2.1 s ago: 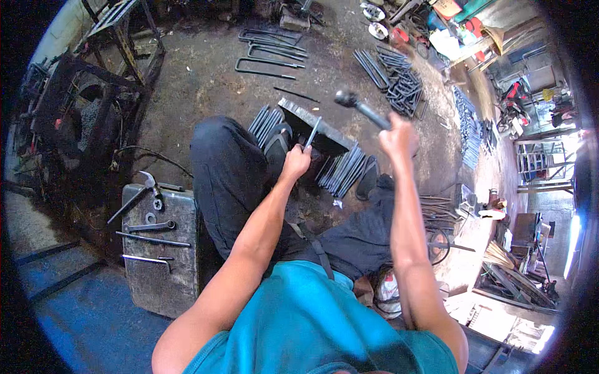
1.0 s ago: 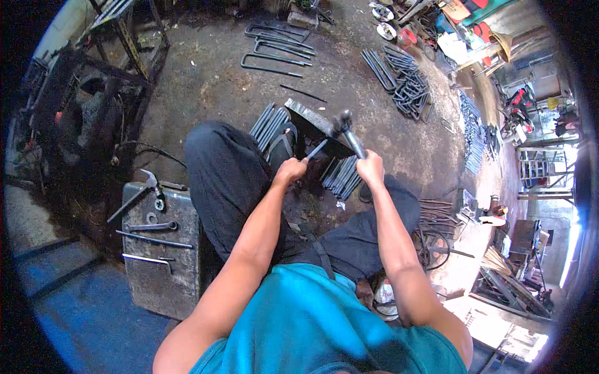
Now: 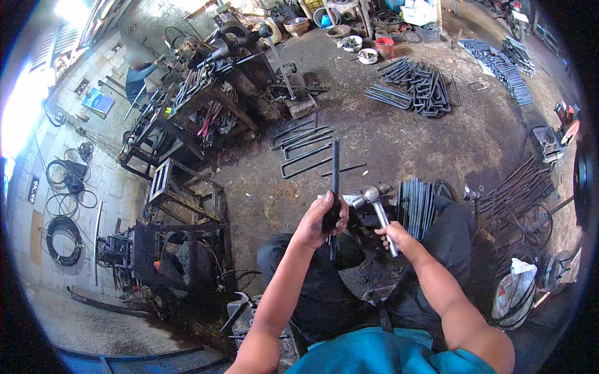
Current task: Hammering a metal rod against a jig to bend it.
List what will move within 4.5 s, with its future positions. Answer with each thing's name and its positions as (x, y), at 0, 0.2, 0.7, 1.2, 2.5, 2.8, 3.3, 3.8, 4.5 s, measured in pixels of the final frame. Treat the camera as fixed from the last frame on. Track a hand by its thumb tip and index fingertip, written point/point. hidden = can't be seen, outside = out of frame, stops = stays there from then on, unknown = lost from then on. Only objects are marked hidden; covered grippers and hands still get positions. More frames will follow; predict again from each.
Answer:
ball-peen hammer with steel handle: (380, 215) (380, 212) (376, 206) (377, 211) (393, 217) (390, 208) (381, 204) (389, 179) (387, 200)
straight dark metal rod: (335, 196) (335, 192) (334, 201) (331, 208) (343, 230) (356, 231) (348, 231) (341, 232) (335, 241)
left hand: (327, 191)/(338, 215) (329, 190)/(343, 209) (336, 197)/(341, 201) (330, 198)/(337, 204) (354, 217)/(348, 224) (363, 222)/(362, 237) (357, 232)/(353, 232) (347, 231)/(346, 229) (349, 233)/(346, 232)
right hand: (376, 232)/(382, 231) (375, 220)/(379, 221) (376, 215)/(380, 214) (376, 222)/(384, 220) (384, 226)/(389, 228) (382, 219)/(390, 218) (374, 218)/(380, 216) (368, 202)/(372, 193) (381, 217)/(384, 212)

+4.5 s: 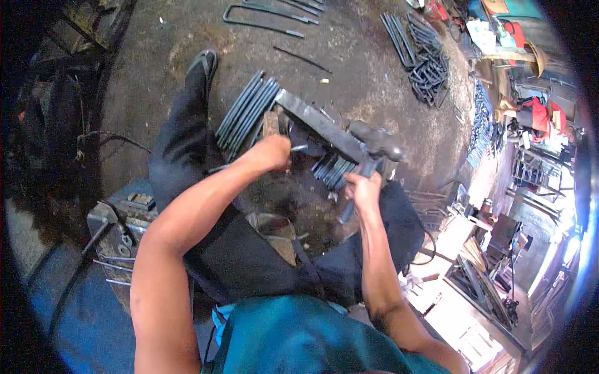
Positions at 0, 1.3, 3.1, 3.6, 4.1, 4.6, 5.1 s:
ball-peen hammer with steel handle: (368, 165) (347, 173) (495, 218) (485, 167) (431, 153) (374, 167) (374, 163)
straight dark metal rod: (260, 158) (266, 217) (278, 155) (286, 157) (289, 151) (275, 163) (286, 158)
left hand: (286, 159)/(280, 153) (311, 190)/(305, 203) (300, 152)/(288, 151) (306, 153)/(296, 150) (313, 144)/(301, 147) (304, 153)/(292, 157) (306, 171)/(291, 162)
right hand: (347, 176)/(355, 175) (328, 181)/(336, 184) (446, 189)/(455, 180) (448, 172)/(459, 162) (407, 169)/(414, 163) (359, 179)/(366, 175) (359, 173)/(369, 166)

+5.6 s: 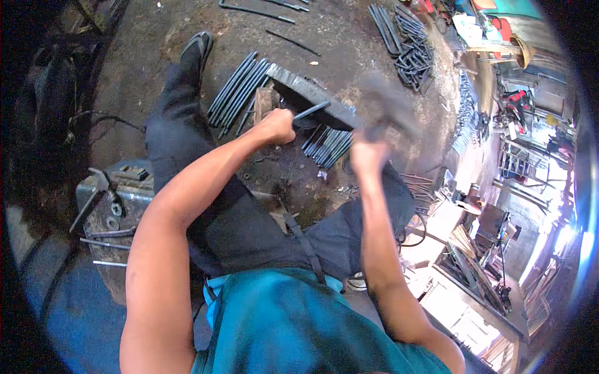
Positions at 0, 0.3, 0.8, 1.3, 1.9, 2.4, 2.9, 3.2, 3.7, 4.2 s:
ball-peen hammer with steel handle: (376, 131) (504, 118) (452, 107) (367, 153) (354, 162) (362, 162) (342, 156) (334, 162) (349, 145) (340, 149)
straight dark metal rod: (281, 124) (283, 127) (284, 129) (282, 137) (253, 131) (282, 166) (283, 131) (282, 127) (276, 128) (268, 119)
left hand: (287, 131)/(283, 127) (290, 133)/(286, 129) (300, 134)/(292, 129) (281, 156)/(274, 149) (266, 133)/(264, 126) (283, 185)/(284, 175) (269, 169)/(271, 151) (274, 158)/(276, 160) (276, 146)/(269, 145) (258, 131)/(243, 126)
right hand: (377, 135)/(375, 132) (476, 105)/(478, 108) (442, 120)/(449, 114) (351, 164)/(354, 156) (336, 174)/(344, 170) (343, 171)/(352, 171) (328, 166)/(331, 165) (324, 167)/(323, 168) (340, 148)/(337, 151) (331, 145)/(330, 156)

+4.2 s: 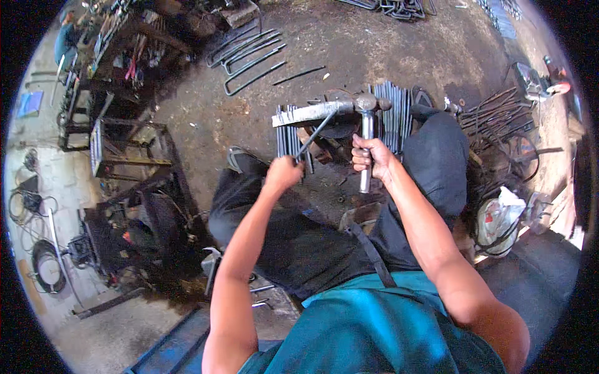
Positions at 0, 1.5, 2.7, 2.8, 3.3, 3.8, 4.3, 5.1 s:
ball-peen hammer with steel handle: (367, 133) (359, 102) (429, 24) (362, 106) outside outside (366, 107) (366, 81)
straight dark metal rod: (304, 148) (298, 165) (302, 145) (302, 147) (303, 146) (302, 146) (303, 150) (298, 161)
left hand: (301, 162)/(291, 165) (296, 162)/(292, 164) (303, 142)/(300, 155) (306, 146)/(302, 158) (307, 146)/(300, 155) (307, 145)/(301, 153) (308, 151)/(302, 159) (302, 163)/(299, 167)
right hand: (356, 136)/(362, 145) (356, 122)/(361, 119) (370, 65)/(366, 62) (374, 120)/(375, 116) unknown

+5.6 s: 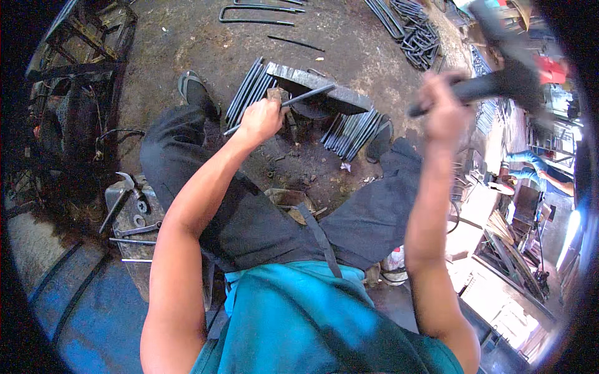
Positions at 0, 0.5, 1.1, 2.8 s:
ball-peen hammer with steel handle: (477, 88) (365, 128) (366, 132) (398, 97)
straight dark metal rod: (280, 108) (282, 92) (293, 111) (288, 109)
left hand: (285, 110)/(274, 108) (284, 101)/(271, 101) (298, 107)/(284, 122) (293, 113)/(285, 114)
right hand: (425, 78)/(438, 75) (366, 149)/(371, 138) (358, 147)/(363, 148) (371, 116)/(377, 117)

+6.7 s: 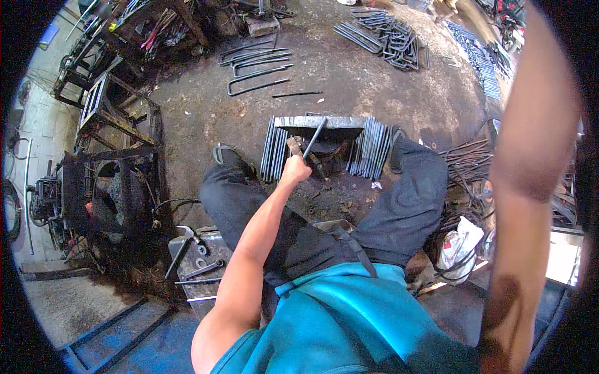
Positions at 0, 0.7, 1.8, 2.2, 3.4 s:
ball-peen hammer with steel handle: hidden (407, 36) (377, 20) hidden (463, 16)
straight dark metal rod: (305, 153) (297, 149) (310, 161) (301, 155) (321, 150)
left hand: (302, 168)/(298, 168) (309, 156)/(298, 157) (314, 153)/(312, 159) (313, 155)/(310, 161) (324, 149)/(324, 163)
right hand: outside (390, 53)/(394, 55) (365, 41)/(361, 32) outside (418, 9)/(400, 29)

